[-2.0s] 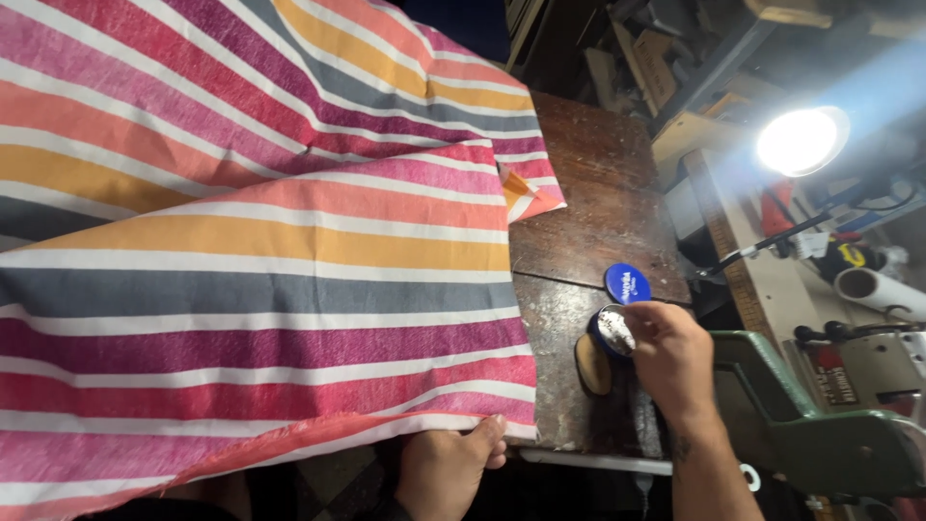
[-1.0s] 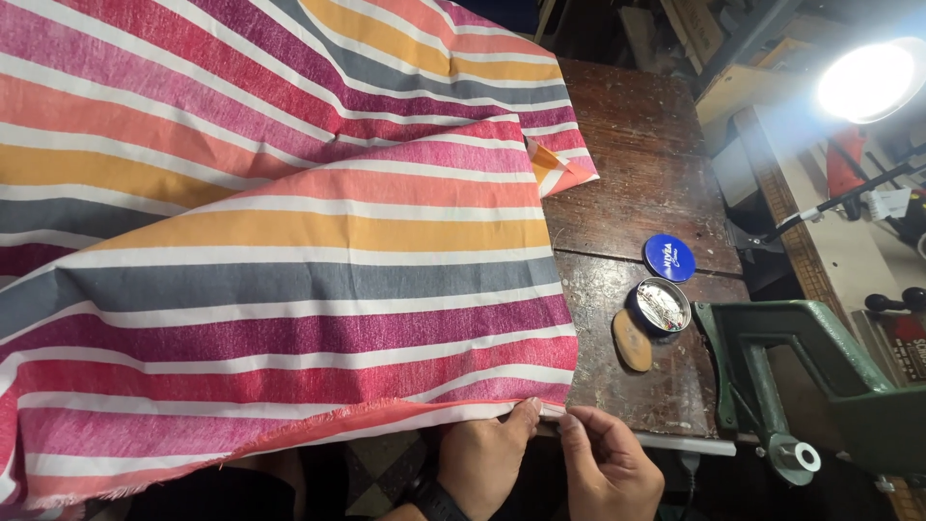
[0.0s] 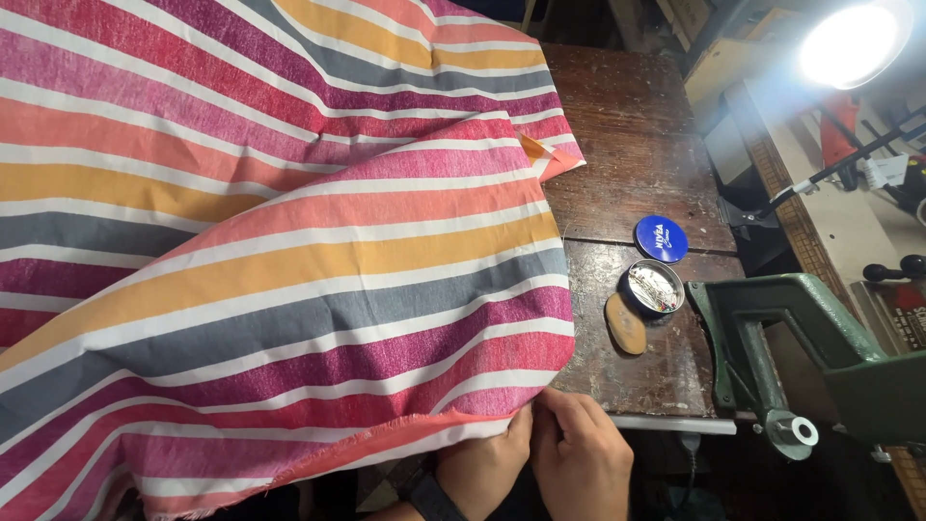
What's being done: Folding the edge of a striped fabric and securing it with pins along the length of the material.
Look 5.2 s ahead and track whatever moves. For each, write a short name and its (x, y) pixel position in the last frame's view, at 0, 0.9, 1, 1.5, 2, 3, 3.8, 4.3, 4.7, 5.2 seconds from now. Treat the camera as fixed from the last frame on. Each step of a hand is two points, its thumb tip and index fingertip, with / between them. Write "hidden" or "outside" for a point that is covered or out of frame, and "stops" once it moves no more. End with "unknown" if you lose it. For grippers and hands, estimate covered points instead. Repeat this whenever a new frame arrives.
striped fabric: (297, 234) (286, 233) (286, 232) (275, 237) (263, 240) (222, 264) (240, 263) (243, 264) (250, 264) (249, 269)
dark-headed sewing pin: (537, 405) (547, 417) (546, 416) (533, 415) (571, 406) hidden hidden (569, 427) stops
left hand: (506, 408)/(517, 394) (534, 398)/(546, 406) (533, 398)/(546, 406) (529, 398)/(548, 405) (509, 418)/(514, 399) (431, 454)/(441, 444) (443, 437)/(452, 448) (445, 438)/(454, 446) (447, 445)/(456, 446) (477, 441)/(462, 445)
right hand: (550, 404)/(540, 394) (551, 420)/(552, 406) (551, 420)/(552, 407) (551, 425)/(558, 403) (581, 403)/(597, 367) (503, 436)/(496, 423) (505, 413)/(509, 416) (479, 429)/(489, 426) (553, 433)/(546, 426) (506, 429)/(488, 438)

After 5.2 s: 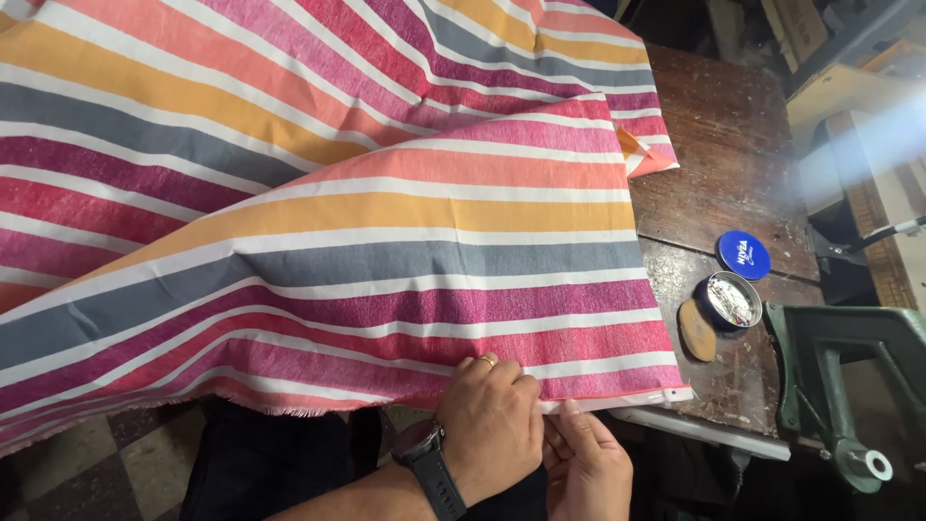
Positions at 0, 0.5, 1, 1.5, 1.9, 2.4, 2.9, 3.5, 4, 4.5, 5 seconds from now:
left hand: (545, 405)/(527, 406) (543, 405)/(536, 412) (568, 406)/(553, 413) (578, 409)/(561, 404) (578, 399)/(564, 412) (554, 422)/(556, 413) (544, 417)/(551, 413) (541, 398)/(555, 400) (553, 424)/(540, 408) (556, 406)/(547, 414) (553, 454)/(530, 463)
right hand: (566, 402)/(546, 407) (588, 399)/(561, 401) (598, 398)/(564, 407) (597, 397)/(575, 408) (617, 399)/(579, 387) (608, 399)/(582, 400) (580, 403)/(568, 421) (584, 398)/(572, 409) (600, 390)/(588, 403) (589, 395)/(583, 412) (586, 392)/(585, 407)

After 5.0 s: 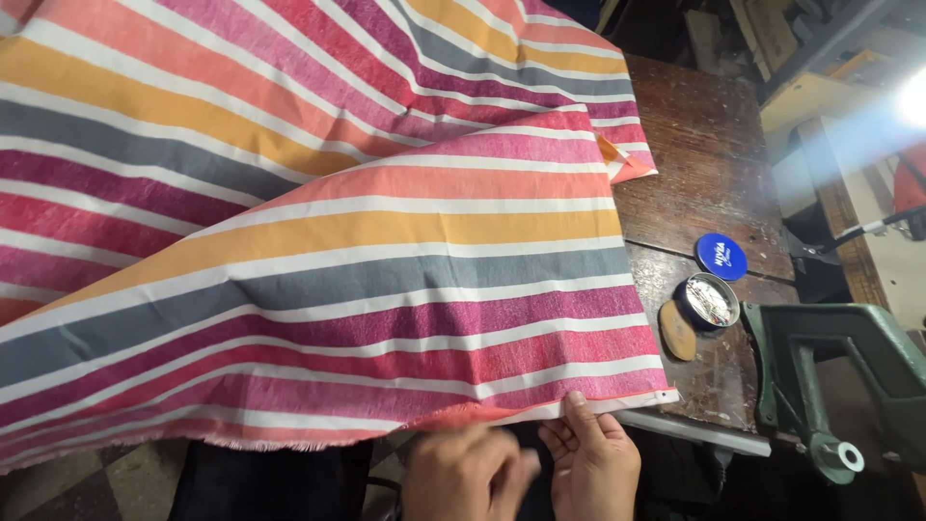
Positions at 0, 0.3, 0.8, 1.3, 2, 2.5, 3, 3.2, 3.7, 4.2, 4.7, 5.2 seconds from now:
striped fabric: (340, 220) (335, 220) (356, 201) (377, 183) (377, 176) (344, 183) (332, 177) (327, 177) (332, 179) stops
red-headed sewing pin: hidden hidden hidden hidden (703, 289) (711, 280) (540, 373) (528, 373) (532, 375) (524, 377) (530, 377) (540, 377)
left hand: (539, 454)/(517, 464) (548, 399)/(549, 409) (533, 397)/(522, 412) (513, 367)/(512, 388) (512, 361)/(511, 380) (513, 364)/(516, 383) (514, 364)/(517, 382) (513, 364)/(511, 380) (512, 364)/(503, 379) (517, 367)/(513, 376) (519, 367)/(514, 374) (521, 369)/(535, 375)
right hand: (571, 393)/(571, 408) (568, 391)/(572, 418) (551, 392)/(547, 406) (729, 302)/(722, 302) (709, 303)/(707, 298) (715, 296)/(708, 287) (550, 382)/(548, 366) (547, 382)/(535, 366) (548, 380)/(535, 375) (549, 381)/(530, 375) (552, 385)/(531, 374) (561, 379)/(547, 375)

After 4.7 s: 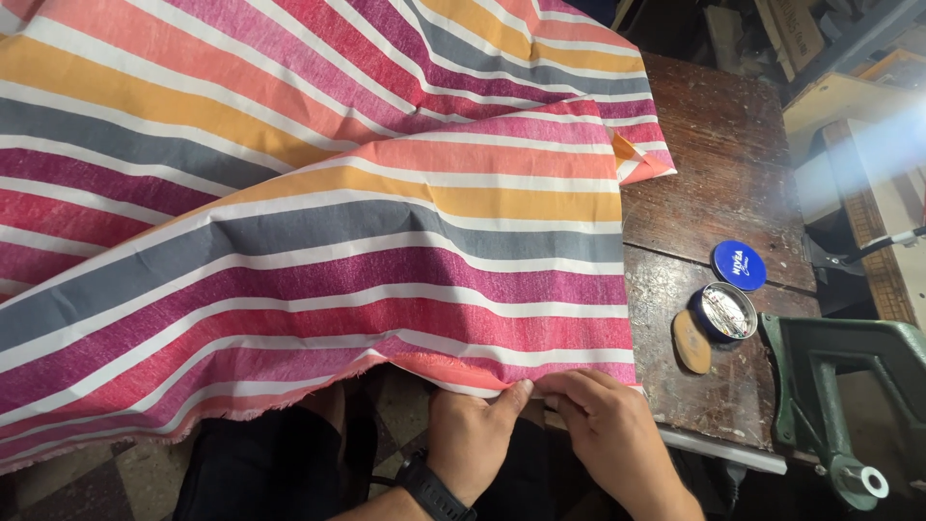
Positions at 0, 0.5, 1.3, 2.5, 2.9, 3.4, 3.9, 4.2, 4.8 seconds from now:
striped fabric: (344, 181) (342, 180) (335, 181) (311, 187) (320, 189) stops
left hand: (525, 379)/(520, 387) (528, 381)/(541, 388) (514, 406)/(519, 401) (487, 383)/(468, 394) (478, 373)/(468, 388) (495, 378)/(476, 385) (492, 376)/(478, 382) (504, 380)/(487, 389) (477, 375)/(486, 384)
right hand: (559, 399)/(538, 386) (569, 392)/(554, 388) (557, 393)/(560, 389) (523, 375)/(517, 378) (522, 370)/(522, 381) (532, 364)/(516, 364) (528, 372)/(518, 373) (525, 366)/(527, 373) (524, 373)/(530, 376)

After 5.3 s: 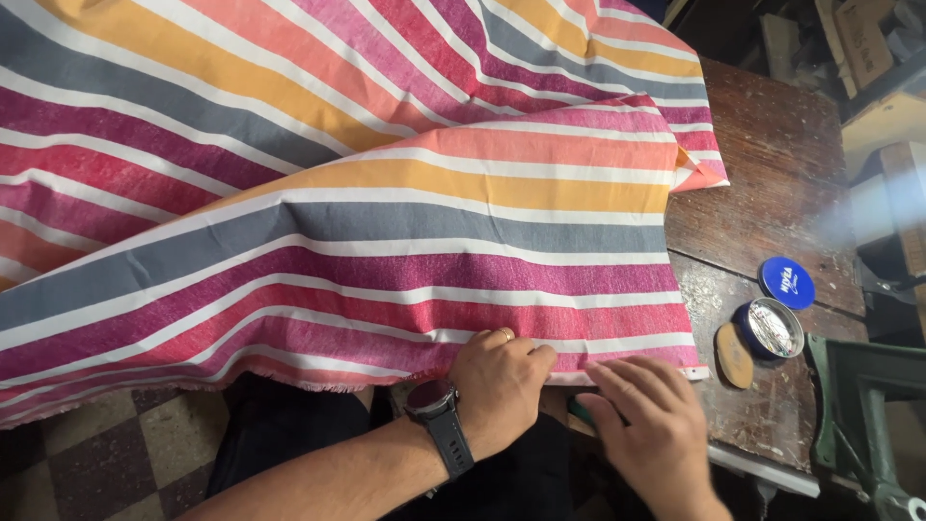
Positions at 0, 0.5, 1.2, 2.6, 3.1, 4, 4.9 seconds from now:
striped fabric: (385, 175) (383, 176) (374, 175) (434, 169) (434, 169) (432, 169) (399, 173)
left hand: (518, 369)/(531, 381) (537, 366)/(537, 373) (529, 373)/(526, 379) (527, 360)/(526, 377) (526, 358)/(526, 377) (526, 357)/(526, 376) (531, 379)/(526, 387)
right hand: (583, 387)/(589, 365) (561, 400)/(563, 373) (564, 397)/(565, 374) (784, 343)/(777, 326) (772, 332)/(784, 313) (796, 319)/(782, 312) (792, 331)/(798, 301)

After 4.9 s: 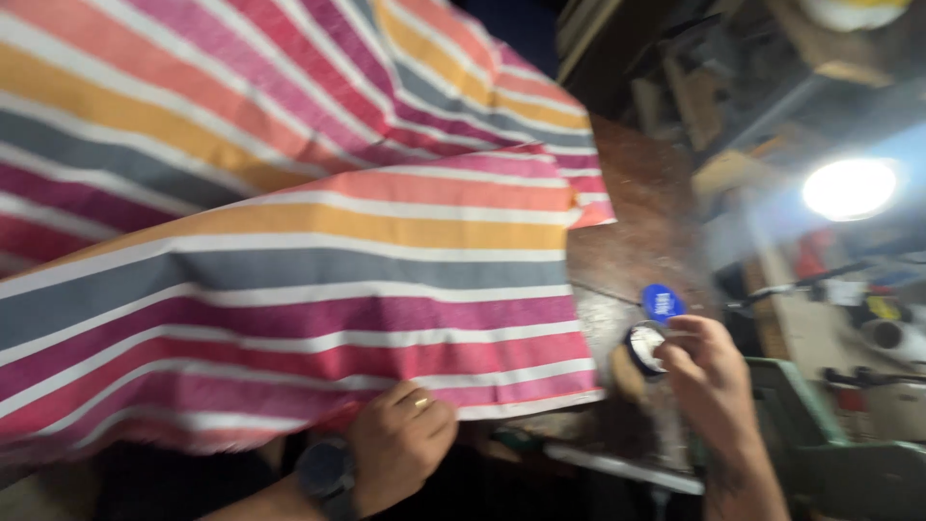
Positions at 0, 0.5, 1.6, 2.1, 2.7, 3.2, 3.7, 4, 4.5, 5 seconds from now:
striped fabric: (311, 217) (279, 224) (275, 222) (276, 221) (276, 220) (281, 220) (289, 224) (290, 225) (290, 224) (280, 225)
sewing pin: (660, 344) (489, 458) (479, 410) (472, 414) (481, 419) (487, 415) (483, 410) (481, 409) (482, 406) (489, 406)
left hand: (448, 419)/(444, 428) (439, 412)/(440, 422) (447, 415)/(448, 414) (440, 408)/(446, 415) (441, 405)/(440, 422) (463, 400)/(446, 422) (463, 404)/(460, 425) (453, 406)/(459, 421) (470, 398)/(457, 420) (462, 417)/(459, 402)
right hand: (669, 355)/(673, 328) (512, 455)/(571, 386) (489, 408)/(475, 363) (483, 410)/(484, 371) (487, 423)/(495, 403) (493, 415)/(503, 415) (485, 417)/(504, 411) (479, 419)/(495, 405) (483, 422)/(503, 384) (500, 415)/(499, 394)

